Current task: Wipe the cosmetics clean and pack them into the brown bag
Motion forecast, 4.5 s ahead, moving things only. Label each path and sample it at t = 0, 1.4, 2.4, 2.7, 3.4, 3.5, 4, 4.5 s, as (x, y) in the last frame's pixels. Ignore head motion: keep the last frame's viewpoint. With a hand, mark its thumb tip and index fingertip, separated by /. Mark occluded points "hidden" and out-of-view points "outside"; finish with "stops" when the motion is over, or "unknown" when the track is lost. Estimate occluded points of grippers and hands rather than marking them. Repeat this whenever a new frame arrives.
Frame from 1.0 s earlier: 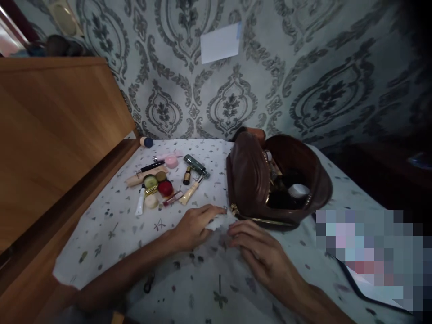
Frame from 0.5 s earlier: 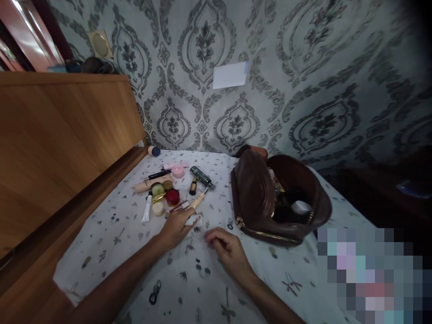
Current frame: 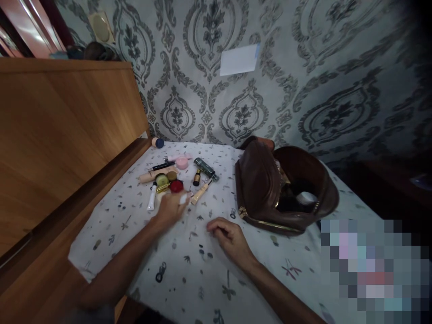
white wipe: (183, 199) (188, 200) (202, 191) (207, 188) (210, 211) (209, 212) (208, 226) (209, 214)
small dark bottle with gold cap: (197, 177) (197, 177) hidden hidden (215, 221) (215, 221) (204, 220) (206, 213)
left hand: (189, 194)/(185, 203) (182, 202)/(186, 196) (200, 179)/(201, 169) (205, 191)/(205, 180) (214, 209)/(212, 202) (213, 206)/(211, 204) (216, 202)/(211, 207) (220, 210)/(217, 201)
right hand: (216, 229)/(208, 233) (216, 231)/(207, 233) (215, 231)/(207, 234) (212, 228)/(206, 229) (207, 228)/(211, 217) (207, 231)/(207, 219) (210, 236)/(206, 221) (213, 230)/(212, 224)

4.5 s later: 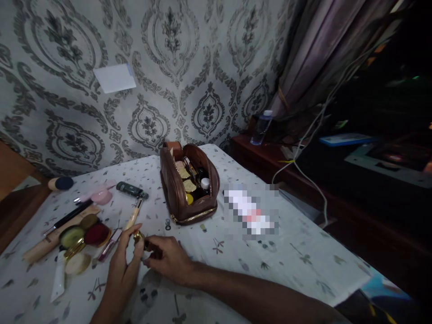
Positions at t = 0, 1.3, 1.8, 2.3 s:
white wipe: (131, 249) (138, 264) (141, 265) (130, 268)
small dark bottle with gold cap: (143, 241) (144, 245) (152, 243) (145, 249)
left hand: (141, 238)/(141, 226) (138, 236)/(150, 230) (139, 235)/(148, 246) (134, 231)/(136, 246)
right hand: (145, 263)/(142, 256) (142, 264)/(138, 246) (144, 252)/(145, 240) (146, 246)/(152, 242)

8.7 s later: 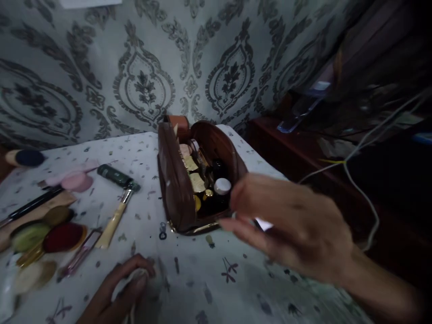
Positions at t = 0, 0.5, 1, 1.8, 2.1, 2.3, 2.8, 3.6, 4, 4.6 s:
white wipe: hidden (112, 314) (85, 246) (93, 249) (39, 242) (27, 249) (51, 267) (109, 308) (80, 290) (96, 305)
shiny gold tube: (30, 257) (30, 257) (30, 257) (30, 257) hidden hidden hidden (125, 251) (135, 273) (134, 256)
beige cosmetic tube: (114, 221) (114, 221) (114, 221) (103, 230) stops
right hand: (221, 218)/(243, 235) (111, 301)/(158, 303) (81, 296)/(128, 296) (80, 306)/(126, 297) (78, 309)/(126, 298) (81, 305)/(127, 296) (86, 303)/(129, 293) outside/(113, 299) (122, 312)/(119, 289) (132, 292)/(140, 269)

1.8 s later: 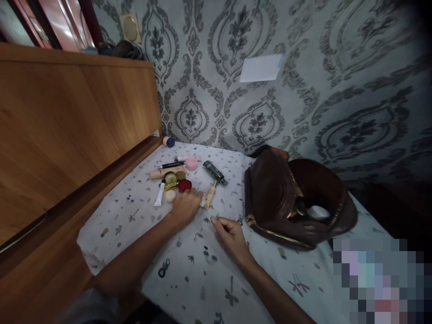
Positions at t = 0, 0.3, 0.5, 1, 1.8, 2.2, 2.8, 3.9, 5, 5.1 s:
white wipe: (202, 202) (184, 182) (173, 183) (187, 196) (221, 230) (211, 211) (216, 223) (211, 230) (212, 233) (212, 233)
shiny gold tube: (171, 185) hidden hidden hidden (224, 213) (223, 230) (228, 219) (229, 222) stops
left hand: (196, 199)/(199, 198) (179, 186)/(185, 179) (170, 183)/(175, 179) (174, 185)/(174, 183) (233, 218)/(229, 205) (224, 204)/(218, 218) (225, 217)/(224, 218) (222, 211)/(217, 217) (226, 216)/(219, 221) (226, 218)/(220, 221)
right hand: (211, 217)/(225, 234) (211, 218)/(224, 234) (211, 217)/(224, 234) (211, 219)/(224, 234) (230, 231)/(221, 228) (226, 237)/(221, 228) (247, 226)/(238, 226) (240, 230)/(235, 220) (247, 227)/(238, 232) (248, 228)/(239, 234)

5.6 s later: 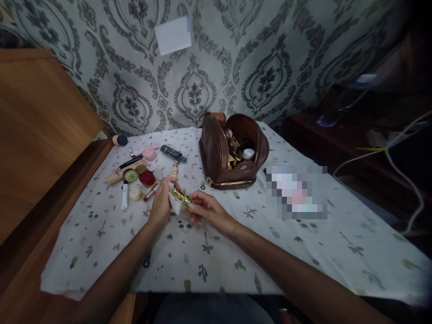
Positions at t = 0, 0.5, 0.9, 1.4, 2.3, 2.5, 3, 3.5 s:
white wipe: (174, 203) (199, 221) (180, 211) (190, 203) (173, 197) (180, 200) (176, 200) (173, 196)
shiny gold tube: (182, 196) (188, 191) (183, 202) (194, 191) (187, 199) (190, 202) (189, 205) (188, 207)
left hand: (167, 180)/(177, 182) (200, 202)/(194, 189) (174, 186)/(181, 182) (202, 208)/(191, 182) (179, 191)/(180, 193) (185, 196)/(184, 195) (183, 193)/(182, 203) (182, 192)/(181, 196)
right hand: (188, 204)/(188, 204) (192, 199)/(192, 200) (184, 215)/(187, 215) (192, 201)/(194, 199) (190, 203)/(193, 201) (191, 202)/(194, 205) (189, 208)/(193, 208) (190, 213)/(189, 208)

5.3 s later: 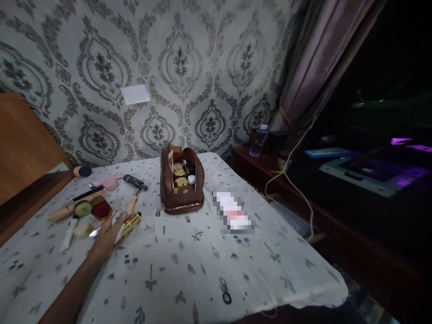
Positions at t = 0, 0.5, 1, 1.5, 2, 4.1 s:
white wipe: (120, 229) (122, 227) (165, 225) (155, 215) (154, 229) (161, 217)
shiny gold tube: (131, 224) (133, 223) (181, 231) (167, 224) (169, 229) (175, 211)
left hand: (131, 214)/(127, 224) (134, 214)/(129, 224) (174, 216)/(173, 226) (160, 208)/(161, 220) (160, 220)/(163, 230) (164, 207)/(165, 214)

